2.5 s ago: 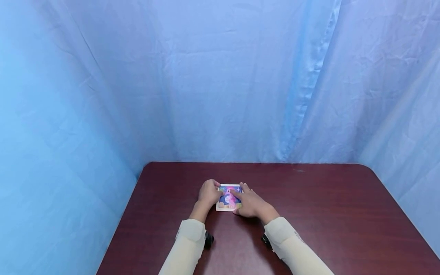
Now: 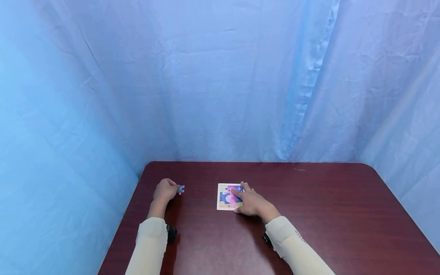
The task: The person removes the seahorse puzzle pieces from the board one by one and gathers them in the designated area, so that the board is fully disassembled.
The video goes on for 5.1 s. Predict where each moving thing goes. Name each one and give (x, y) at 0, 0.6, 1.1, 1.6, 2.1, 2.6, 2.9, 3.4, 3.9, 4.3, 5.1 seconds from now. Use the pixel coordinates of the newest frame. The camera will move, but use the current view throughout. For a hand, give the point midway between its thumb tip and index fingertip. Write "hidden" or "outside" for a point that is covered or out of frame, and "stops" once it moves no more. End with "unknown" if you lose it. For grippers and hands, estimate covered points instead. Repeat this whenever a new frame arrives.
blue and lilac edge puzzle piece: (224, 196) (224, 196) (224, 196) (225, 197) (225, 197) (225, 196) (225, 195) (223, 195) (217, 193) (206, 194) (187, 199)
left hand: (181, 187) (209, 185) (223, 189) (226, 194) (226, 195) (226, 195) (226, 195) (225, 196) (220, 193) (208, 193) (189, 197)

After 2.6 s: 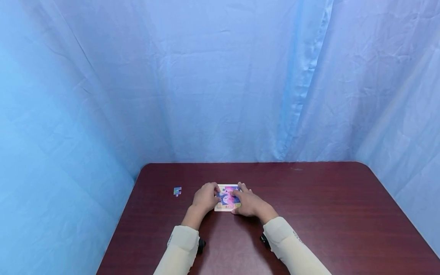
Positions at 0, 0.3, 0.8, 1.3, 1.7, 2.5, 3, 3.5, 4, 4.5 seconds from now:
blue and lilac edge puzzle piece: (223, 196) (222, 196) (220, 196) (215, 194) (203, 195) (185, 200) (178, 200) (179, 200) (179, 200) hidden
left hand: (223, 195) (223, 196) (223, 197) (217, 194) (206, 194) (186, 198) (178, 199) (179, 198) (179, 193) (194, 193)

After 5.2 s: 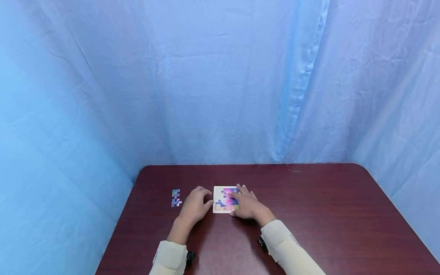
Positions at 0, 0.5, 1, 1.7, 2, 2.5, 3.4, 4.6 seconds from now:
blue and peach corner puzzle piece: (220, 207) (221, 206) (221, 206) (220, 206) (218, 204) (212, 206) (188, 210) (175, 212)
left hand: (216, 197) (223, 201) (224, 202) (223, 202) (223, 201) (216, 200) (190, 205) (176, 205)

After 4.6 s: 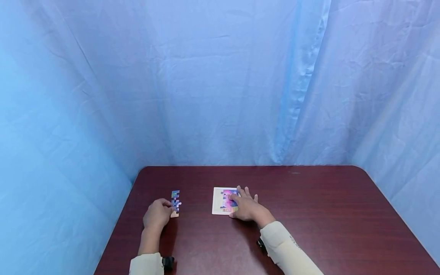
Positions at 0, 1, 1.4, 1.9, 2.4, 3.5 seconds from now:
left hand: (176, 206) (213, 199) (219, 199) (220, 195) (221, 194) unknown

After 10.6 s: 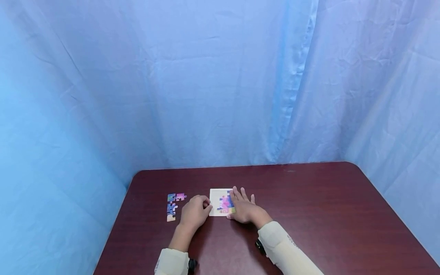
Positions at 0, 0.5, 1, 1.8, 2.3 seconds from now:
left hand: (215, 204) (221, 202) (224, 199) (225, 201) unknown

